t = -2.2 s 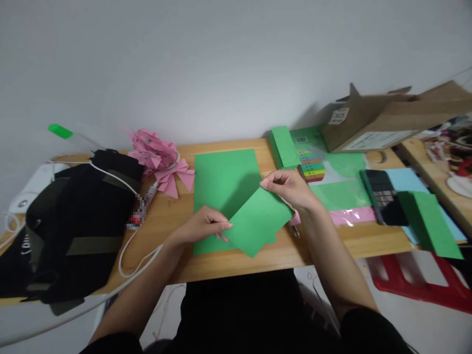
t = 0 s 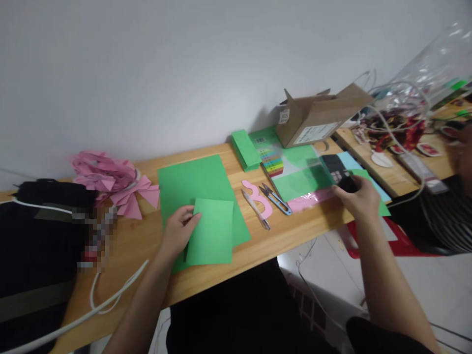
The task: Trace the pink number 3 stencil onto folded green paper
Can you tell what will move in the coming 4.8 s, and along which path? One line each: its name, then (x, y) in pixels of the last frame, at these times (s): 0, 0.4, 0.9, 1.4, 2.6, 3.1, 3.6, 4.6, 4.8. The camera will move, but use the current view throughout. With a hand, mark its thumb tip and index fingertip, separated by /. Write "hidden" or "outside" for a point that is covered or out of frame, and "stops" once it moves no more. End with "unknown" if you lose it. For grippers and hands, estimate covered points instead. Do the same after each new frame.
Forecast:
small green paper sheet: (211, 232) (200, 228) stops
black smartphone: (339, 173) (350, 177) (364, 183) (361, 179) (337, 205) (337, 205) (337, 205) (332, 195) (336, 198)
stack of folded green papers: (370, 188) (370, 188) (370, 188) (370, 188) (360, 187) hidden hidden (189, 235) (195, 234)
left hand: (201, 214)/(196, 211) (191, 211)/(185, 204) (191, 212)/(186, 204) (191, 212)/(187, 205) (191, 212)/(187, 205) (191, 212)/(187, 205) (189, 212)/(183, 203) (192, 217)/(197, 206) (192, 218)/(197, 207)

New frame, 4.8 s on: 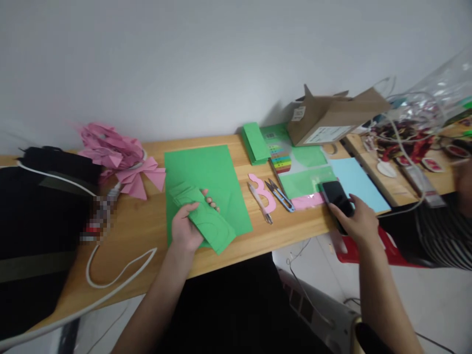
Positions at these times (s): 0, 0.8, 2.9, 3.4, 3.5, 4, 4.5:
black smartphone: (339, 200) (362, 184) (366, 190) stops
stack of folded green papers: (204, 217) (209, 219) (244, 207) (259, 187) (267, 188) (324, 161) (322, 165)
left hand: (198, 204)/(203, 194) (203, 203)/(208, 193) (254, 237)/(252, 225) (276, 214)/(279, 206) (282, 220)/(286, 207) (278, 235)/(276, 215) (248, 208)/(252, 199)
right hand: (328, 203)/(343, 196) (352, 186)/(368, 179) (234, 208)/(220, 203) (246, 199)/(255, 185) (252, 199)/(260, 186) (318, 171)/(328, 164) (318, 169)/(330, 159)

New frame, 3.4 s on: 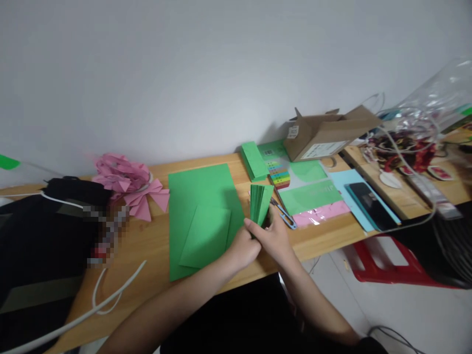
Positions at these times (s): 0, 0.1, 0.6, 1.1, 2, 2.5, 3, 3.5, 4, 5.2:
small green paper sheet: (206, 236) (206, 236) (206, 236) (206, 236) (197, 245) (182, 219) (177, 218) (176, 235) (210, 217) (179, 208)
stack of folded green papers: (259, 206) (267, 207) (324, 176) (322, 179) (329, 182) stops
left hand: (276, 234)/(279, 225) (283, 240)/(286, 226) (278, 257)/(276, 234) (247, 229)/(251, 218) (210, 227)/(204, 203) (196, 209)/(190, 223) (188, 203)/(185, 199) (195, 198)/(196, 201) (206, 209)/(206, 220) (197, 224)/(193, 216)
right hand: (245, 219)/(254, 204) (251, 219)/(259, 205) (318, 186)/(328, 179) (318, 184)/(330, 173) (216, 225)/(220, 206) (213, 205)/(216, 202) (219, 201)/(212, 196) (224, 204)/(218, 202) (232, 207)/(238, 210) (196, 206)/(194, 203)

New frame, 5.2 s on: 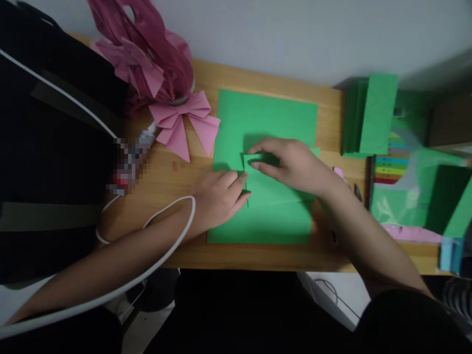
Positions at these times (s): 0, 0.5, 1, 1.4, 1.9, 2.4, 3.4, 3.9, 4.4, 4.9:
small green paper sheet: (277, 189) (278, 189) (277, 192) (282, 192) (285, 182) (283, 182) (284, 177) stops
left hand: (252, 192)/(245, 176) (248, 193)/(244, 179) (248, 211)/(248, 199) (247, 212)/(242, 210) (246, 184)/(252, 168) (252, 191)/(258, 179) (250, 192)/(258, 175) stops
right hand: (255, 164)/(249, 157) (254, 162)/(252, 161) (259, 160)/(256, 161) (268, 163)/(262, 159) (263, 199)/(258, 201) (262, 207)/(253, 205) (263, 199)/(262, 176) (263, 200)/(261, 176) (264, 199)/(262, 176) (264, 200)/(255, 177)

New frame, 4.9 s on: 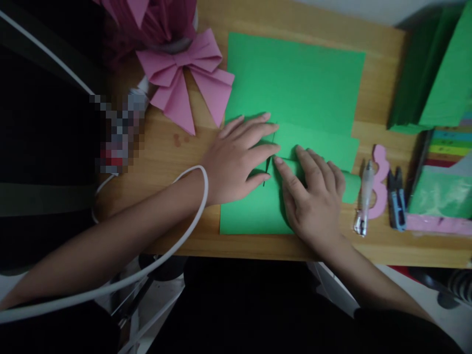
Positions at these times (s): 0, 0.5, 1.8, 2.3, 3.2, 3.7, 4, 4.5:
small green paper sheet: (313, 154) (311, 153) (321, 158) (321, 162) (320, 163) (319, 162) (320, 162) (305, 175)
left hand: (266, 174)/(279, 153) (266, 173)/(279, 153) (270, 179)/(273, 166) (262, 186)/(264, 179) (254, 174)/(267, 173) (256, 175)/(270, 171) (258, 179)/(269, 176) (249, 181)/(266, 178)
right hand: (283, 184)/(276, 156) (283, 183)/(274, 156) (280, 178)/(272, 157) (282, 184)/(271, 159) (283, 182)/(274, 155) (282, 183)/(274, 155) (281, 183)/(274, 156) (295, 192)/(310, 160)

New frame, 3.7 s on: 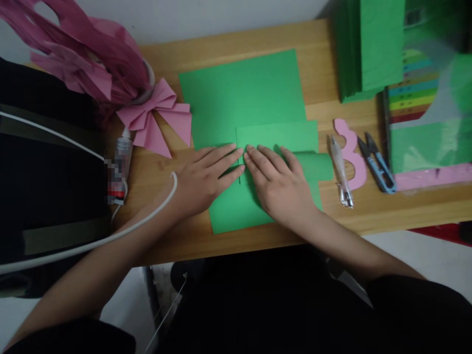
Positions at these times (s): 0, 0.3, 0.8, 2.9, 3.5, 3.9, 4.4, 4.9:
small green paper sheet: (280, 150) (280, 151) (273, 165) (327, 250) hidden hidden hidden hidden
left hand: (228, 177)/(243, 169) (228, 180)/(242, 174) (223, 183)/(242, 177) (289, 160)/(276, 162) unknown
right hand: (256, 177)/(243, 156) (254, 177)/(244, 156) (271, 182)/(276, 151) unknown

